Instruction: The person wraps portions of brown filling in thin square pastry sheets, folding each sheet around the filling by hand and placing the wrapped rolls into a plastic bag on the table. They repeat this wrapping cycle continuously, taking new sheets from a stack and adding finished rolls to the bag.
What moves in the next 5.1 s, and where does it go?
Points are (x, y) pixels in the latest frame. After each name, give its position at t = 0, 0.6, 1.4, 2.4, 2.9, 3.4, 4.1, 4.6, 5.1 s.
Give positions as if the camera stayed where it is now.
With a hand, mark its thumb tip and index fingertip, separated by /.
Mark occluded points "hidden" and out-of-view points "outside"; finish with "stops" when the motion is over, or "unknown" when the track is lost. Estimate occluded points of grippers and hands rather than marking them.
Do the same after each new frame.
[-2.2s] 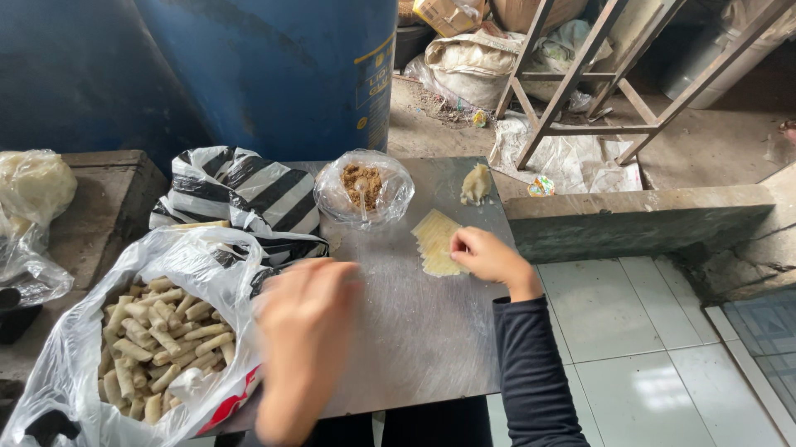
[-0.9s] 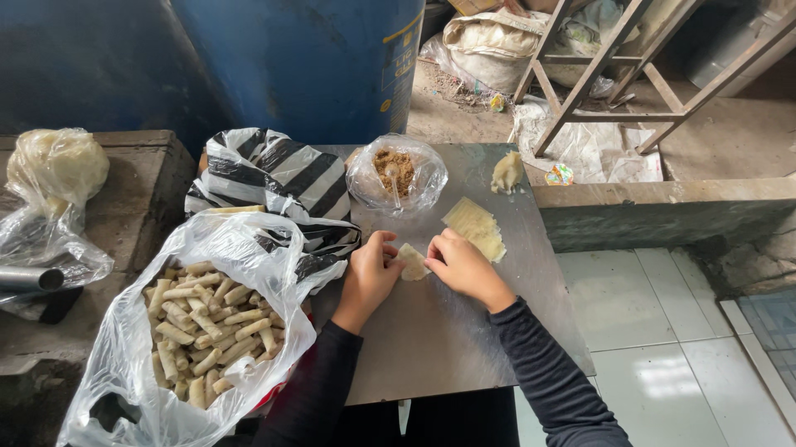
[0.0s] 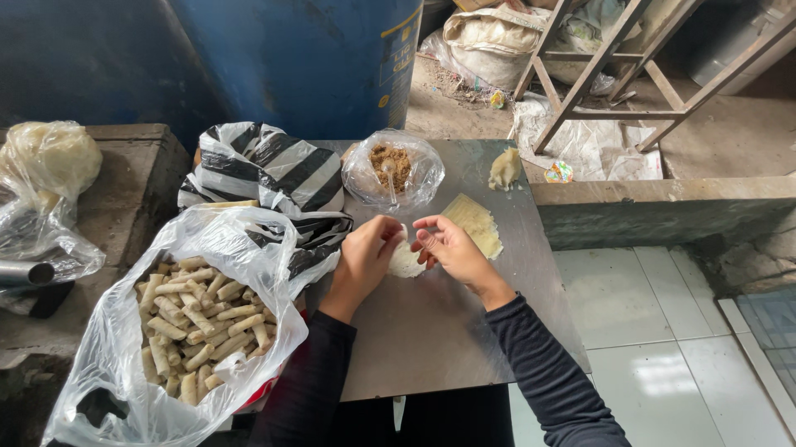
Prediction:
thin square pastry sheet: (405, 258) (407, 256) (400, 255) (404, 256) (417, 261) (413, 261) (402, 267) (400, 271) (399, 274)
small clear plastic spoon: (391, 183) (391, 183) (391, 183) (397, 158) (410, 161) (417, 166) (419, 256) (423, 271) (407, 172)
left hand: (397, 234)/(394, 226) (395, 226)/(403, 227) (386, 259)/(384, 252) (391, 261)/(384, 247) (407, 260)/(407, 259) (410, 269)/(402, 258) (379, 267)/(372, 265) (378, 267)/(374, 258) (376, 267)/(377, 255)
right hand: (420, 235)/(414, 229) (418, 238)/(414, 230) (407, 255)/(409, 251) (399, 157)/(395, 152) (415, 139)/(409, 146) (445, 148)/(433, 153) (447, 252)/(435, 252) (453, 282)/(443, 276) (428, 184)/(420, 172)

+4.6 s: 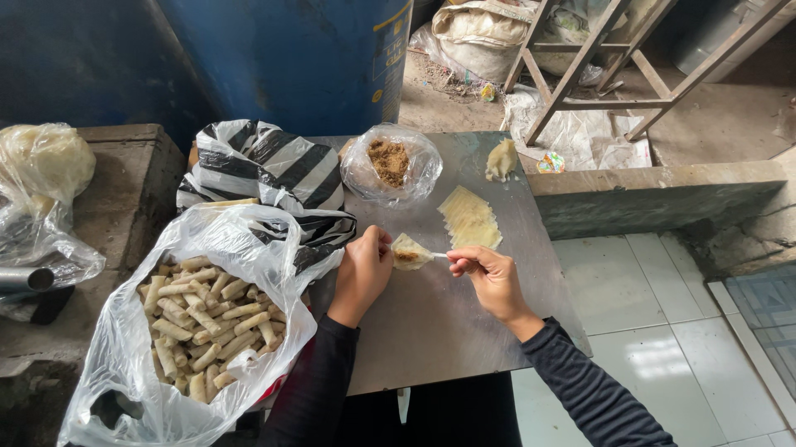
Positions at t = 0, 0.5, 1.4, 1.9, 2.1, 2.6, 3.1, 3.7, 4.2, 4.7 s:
small clear plastic spoon: (429, 255) (411, 156) (389, 184) stops
left hand: (387, 249)/(383, 241) (385, 249)/(385, 238) (399, 257)/(394, 249) (398, 259)/(394, 253) (399, 264)/(393, 255) (397, 264)/(394, 255) (401, 272)/(390, 257) (395, 254)/(394, 253) stops
right hand: (461, 261)/(451, 255) (435, 164)/(426, 153) (424, 259)/(429, 256) (409, 269)/(408, 253) (406, 271)/(405, 260) (410, 261)/(408, 258) (410, 260)/(402, 255) (406, 259)/(410, 254) stops

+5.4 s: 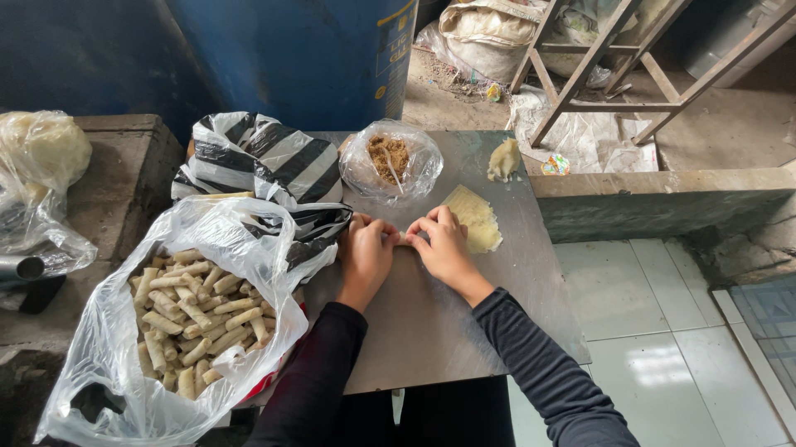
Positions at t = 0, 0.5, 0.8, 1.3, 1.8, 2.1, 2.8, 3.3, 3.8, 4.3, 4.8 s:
thin square pastry sheet: (403, 240) (405, 232) (404, 229) (419, 247) hidden hidden hidden hidden hidden hidden hidden
thin square pastry sheet: hidden hidden hidden (466, 232) (472, 236) (478, 237) (489, 221) (419, 223) (409, 246) (405, 244) (403, 243)
left hand: (397, 236)/(390, 232) (393, 220)/(380, 212) (404, 213)/(393, 219) (410, 260)/(402, 252) (269, 270)/(247, 249) (459, 258)/(450, 248) (468, 213)/(461, 214) (393, 229)/(391, 223) (387, 246)/(381, 242) stops
right hand: (407, 238)/(412, 236) (410, 221)/(417, 214) (430, 198)/(437, 198) (461, 250)/(463, 241) (483, 230)/(485, 226) (507, 244)/(518, 239) (501, 208)/(508, 208) (442, 222)/(443, 219) (415, 215)/(416, 190) (379, 173)/(397, 154) (385, 177)/(386, 156)

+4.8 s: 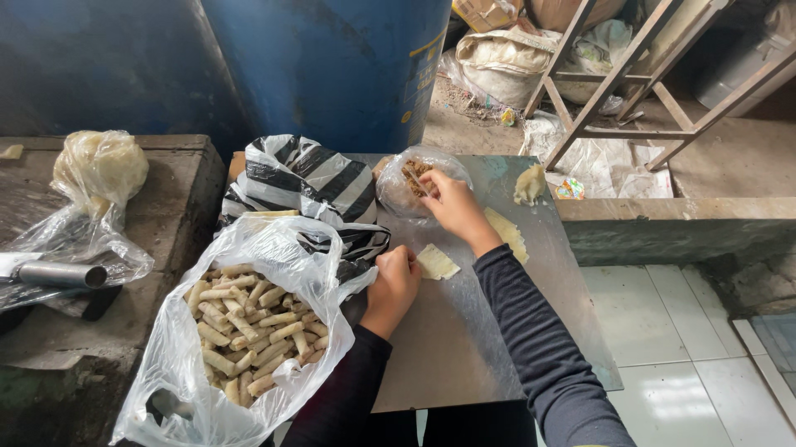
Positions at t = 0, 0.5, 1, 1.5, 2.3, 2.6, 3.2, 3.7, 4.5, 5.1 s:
small clear plastic spoon: (419, 185) (430, 172) (444, 176) (450, 259) (446, 274) (461, 249) (418, 197) stops
left hand: (416, 261)/(411, 258) (412, 261)/(409, 258) (416, 265)/(413, 265) (409, 268)/(407, 268) (407, 265)/(406, 268) (409, 255)/(404, 266) (422, 268)/(412, 263) (423, 273)/(415, 268) stops
right hand: (420, 198)/(421, 178) (432, 157)/(427, 160) (470, 161)/(456, 164) (484, 253)/(470, 255) (479, 293)/(463, 286) (492, 258)/(480, 251) (450, 254)/(458, 245) (450, 273)/(456, 268) (433, 280)/(433, 266) (429, 270)/(429, 268)

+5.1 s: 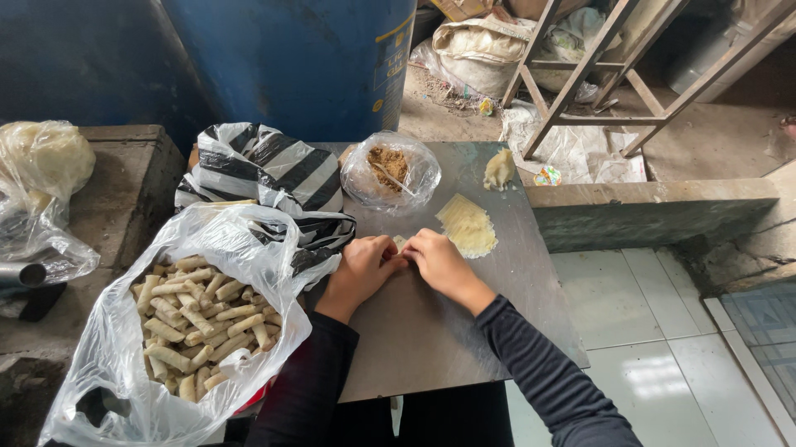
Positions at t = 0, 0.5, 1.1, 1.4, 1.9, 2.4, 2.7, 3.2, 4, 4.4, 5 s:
thin square pastry sheet: (400, 246) (399, 247) (401, 248) (399, 246) (399, 245) (401, 248) (404, 243) (353, 264) hidden hidden hidden
thin square pastry sheet: hidden hidden hidden hidden hidden hidden hidden (459, 237) (500, 221) (398, 255) (412, 262)
left hand: (400, 255)/(392, 251) (397, 262)/(391, 252) (396, 250)/(389, 245) (394, 251)/(389, 247) (392, 248)/(389, 242) (391, 235)/(379, 225) (404, 234)/(395, 234) (324, 282)/(316, 274) (471, 267)/(479, 249) (391, 237)/(397, 243) (396, 258)/(385, 252)
right hand: (405, 252)/(404, 249) (406, 255)/(409, 251) (404, 249)/(411, 245) (405, 254)/(412, 249) (405, 251)/(411, 244) (404, 238)/(411, 234) (426, 215)/(435, 214) (457, 252)/(461, 248) (504, 200)/(505, 198) (410, 248)/(407, 244) (399, 209)/(395, 192)

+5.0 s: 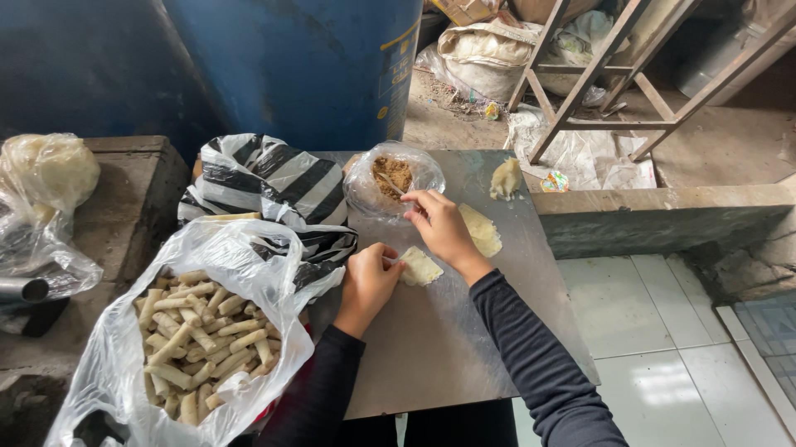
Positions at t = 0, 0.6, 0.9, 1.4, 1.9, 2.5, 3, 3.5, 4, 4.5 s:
small clear plastic spoon: (398, 190) (403, 170) (411, 170) (430, 220) (427, 270) (439, 277) (403, 182) (405, 189) stops
left hand: (403, 262)/(392, 257) (400, 264)/(394, 261) (389, 262)/(391, 257) (383, 264)/(386, 256) (383, 267)/(383, 256) (383, 266)/(381, 257) (383, 265)/(386, 254) (397, 274)/(392, 254) stops
right hand: (407, 214)/(403, 196) (407, 160)/(403, 159) (426, 156)/(415, 159) (470, 213)/(458, 213) (454, 274)/(445, 270) (468, 289)/(458, 283) (420, 180)/(418, 169) (432, 279)/(440, 271) (432, 275)/(436, 266) (422, 274)/(427, 266)

